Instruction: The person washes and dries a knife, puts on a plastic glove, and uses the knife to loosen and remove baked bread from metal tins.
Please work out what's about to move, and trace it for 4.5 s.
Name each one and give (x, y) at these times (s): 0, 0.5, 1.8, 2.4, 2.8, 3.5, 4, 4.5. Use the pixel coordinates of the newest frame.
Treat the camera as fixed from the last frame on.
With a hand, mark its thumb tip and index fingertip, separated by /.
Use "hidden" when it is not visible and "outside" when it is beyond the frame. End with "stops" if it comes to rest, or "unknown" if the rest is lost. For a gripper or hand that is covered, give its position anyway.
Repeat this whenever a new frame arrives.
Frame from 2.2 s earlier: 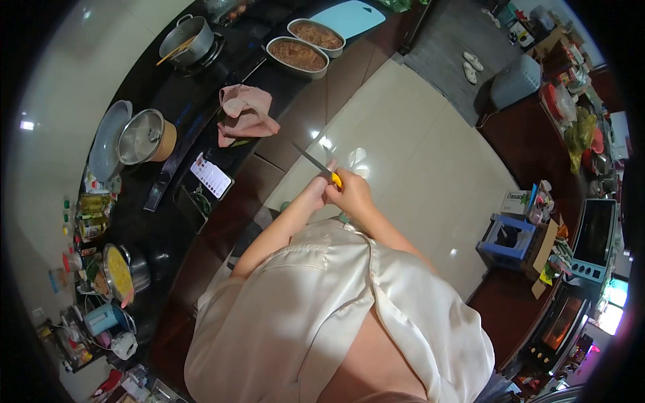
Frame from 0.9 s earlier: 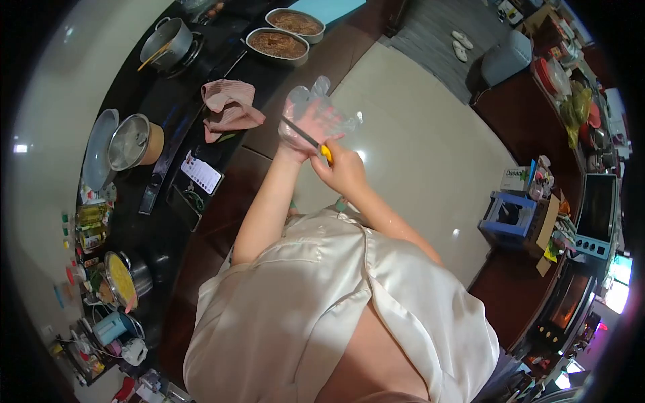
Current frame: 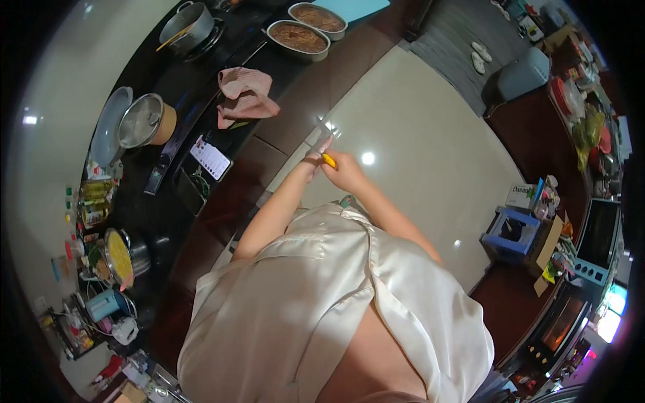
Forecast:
yellow-handled knife: (326, 157) (312, 169) (391, 44) outside outside outside outside outside
left hand: (322, 132)/(337, 140) (317, 125)/(330, 130) (419, 53)/(404, 37) outside outside outside outside outside
right hand: (321, 163)/(328, 160) (305, 180)/(311, 178) (383, 48)/(390, 48) outside outside outside outside outside

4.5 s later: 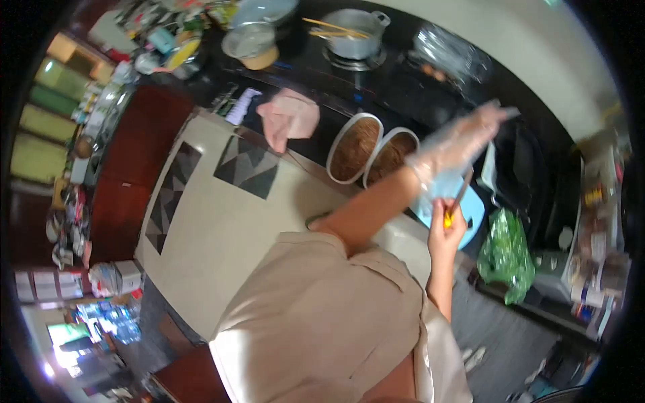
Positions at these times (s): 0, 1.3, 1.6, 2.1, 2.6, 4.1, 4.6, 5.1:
yellow-handled knife: (455, 204) (439, 167) (439, 174) (425, 175) (419, 159) (501, 140) (495, 134) (498, 135)
oval metal tin of bread: (355, 148) (340, 142) (347, 101) (361, 100) (375, 85) (425, 125) (427, 125) (435, 129)
left hand: (498, 131)/(509, 117) (317, 140)/(322, 143) (339, 94)/(335, 78) (341, 84)/(365, 89) (368, 69)/(402, 84) (410, 111)/(427, 128) (415, 107)/(438, 125) (422, 114)/(438, 132)
right hand: (437, 202)/(438, 208) (437, 165)/(431, 167) (432, 179)/(425, 180) (418, 178)/(411, 178) (412, 162)/(406, 161) (514, 140)/(510, 143) (493, 128)/(496, 133) (501, 125)/(499, 135)

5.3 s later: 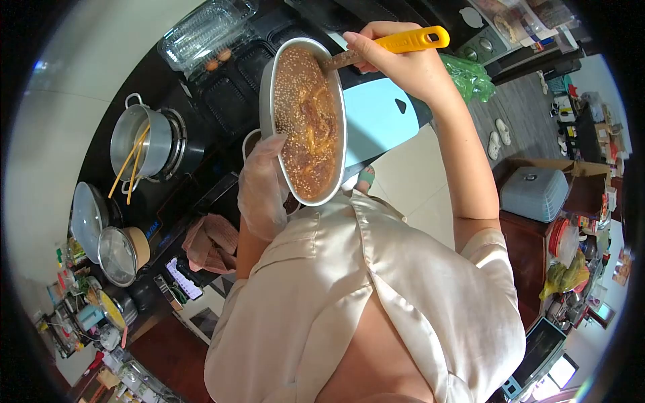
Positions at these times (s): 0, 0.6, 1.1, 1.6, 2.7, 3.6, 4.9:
yellow-handled knife: (373, 48) (366, 105) (393, 52) (365, 48) (355, 56) (397, 73) (382, 64)
oval metal tin of bread: (305, 122) (282, 92) (284, 98) (303, 112) (331, 144) (284, 99) (312, 136)
left hand: (281, 143)/(305, 122) (280, 117)/(284, 89) (270, 118)/(282, 92) (285, 125)/(310, 104) (285, 125)/(292, 106) (244, 114)/(275, 85) (280, 127)/(318, 122)
right hand: (349, 43)/(356, 51) (351, 97)/(355, 110) (389, 30)/(380, 44) (343, 37)/(353, 50) (377, 34)/(349, 49) (443, 64)/(394, 64) (360, 75)/(369, 58)

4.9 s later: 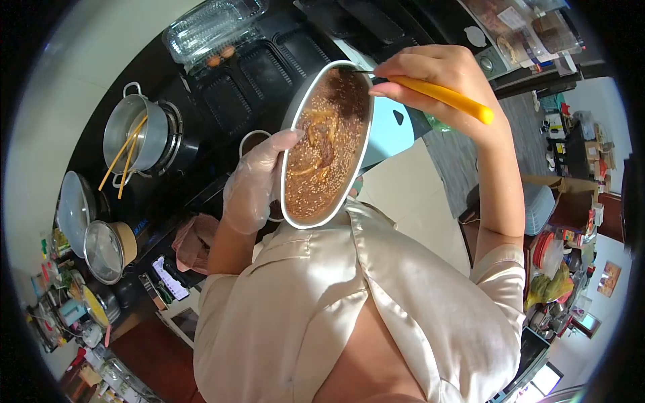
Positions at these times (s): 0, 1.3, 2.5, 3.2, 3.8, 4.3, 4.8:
yellow-handled knife: (403, 82) (400, 61) (379, 48) (351, 85) (358, 127) (353, 46) (359, 51)
oval metal tin of bread: (326, 144) (324, 130) (280, 110) (284, 108) (268, 100) (285, 123) (298, 136)
left hand: (297, 132)/(331, 130) (296, 118)/(329, 116) (254, 113)/(279, 98) (264, 114)/(292, 99) (274, 119)/(259, 100) (252, 120)/(284, 109) (260, 135)/(288, 130)
right hand: (382, 90)/(391, 74) (382, 62)/(393, 57) (356, 33)/(361, 48) (331, 87)/(343, 97) (349, 115)/(349, 127) (327, 46)/(344, 47) (335, 55)/(354, 55)

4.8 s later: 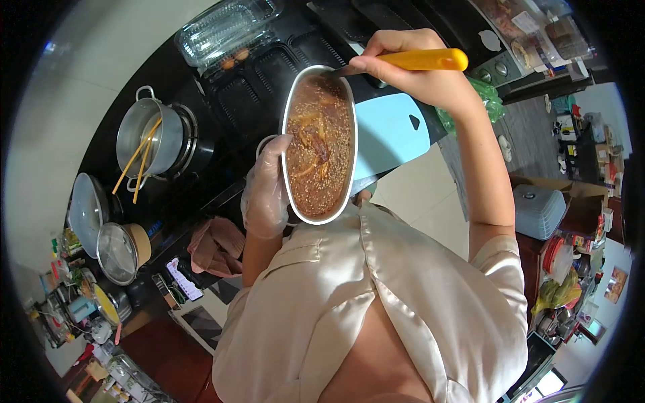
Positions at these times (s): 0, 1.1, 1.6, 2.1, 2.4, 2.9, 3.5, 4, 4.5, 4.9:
yellow-handled knife: (383, 62) (376, 151) (388, 107) (278, 101) (283, 125) (314, 170) (272, 125) (281, 168) (282, 190) (296, 189)
oval metal tin of bread: (319, 145) (285, 112) (255, 122) (257, 169) (239, 166) (231, 144) (234, 180) (264, 198) (268, 206) (264, 210)
left hand: (280, 145)/(308, 139) (303, 140)/(271, 118) (239, 145)/(252, 124) (228, 182)/(251, 154) (216, 180)/(237, 153) (222, 167)/(228, 144) (200, 184)/(228, 159) (234, 207)/(265, 183) (237, 226)/(273, 189) (232, 229)/(272, 191)
right hand: (359, 66)/(377, 66) (367, 142)/(361, 151) (377, 77)/(378, 101) (258, 102)/(283, 90) (268, 125)/(286, 123) (308, 160)/(307, 170) (272, 116)/(276, 114) (276, 173)/(279, 159) (276, 186)/(281, 172) (287, 201)/(289, 186)

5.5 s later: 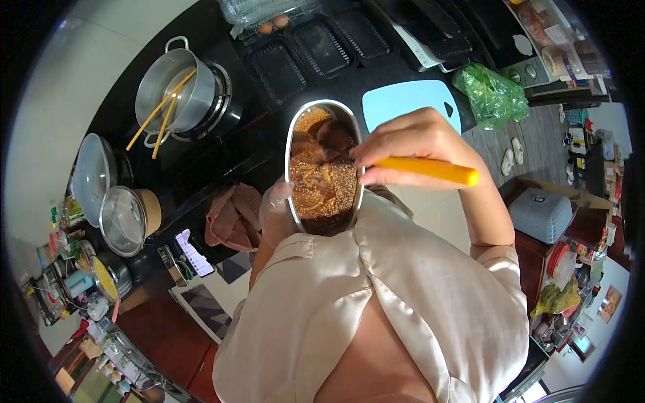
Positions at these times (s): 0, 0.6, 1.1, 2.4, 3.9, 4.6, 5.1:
yellow-handled knife: (393, 163) (408, 127) (399, 124) stops
oval metal tin of bread: (324, 167) (278, 143) (300, 124) (330, 138) (347, 155) (345, 161) (307, 124)
left hand: (285, 176)/(325, 154) (255, 147)/(259, 124) (271, 125)/(287, 108) (307, 101)/(298, 99) (314, 136)/(327, 126) (323, 131)/(331, 137) (260, 102)/(279, 102)
right hand: (371, 175)/(371, 160) (399, 121)/(404, 115) (368, 130)/(344, 127) (364, 143)/(365, 123) (375, 143)/(371, 127) (374, 145)/(371, 135) (326, 79)/(324, 87)

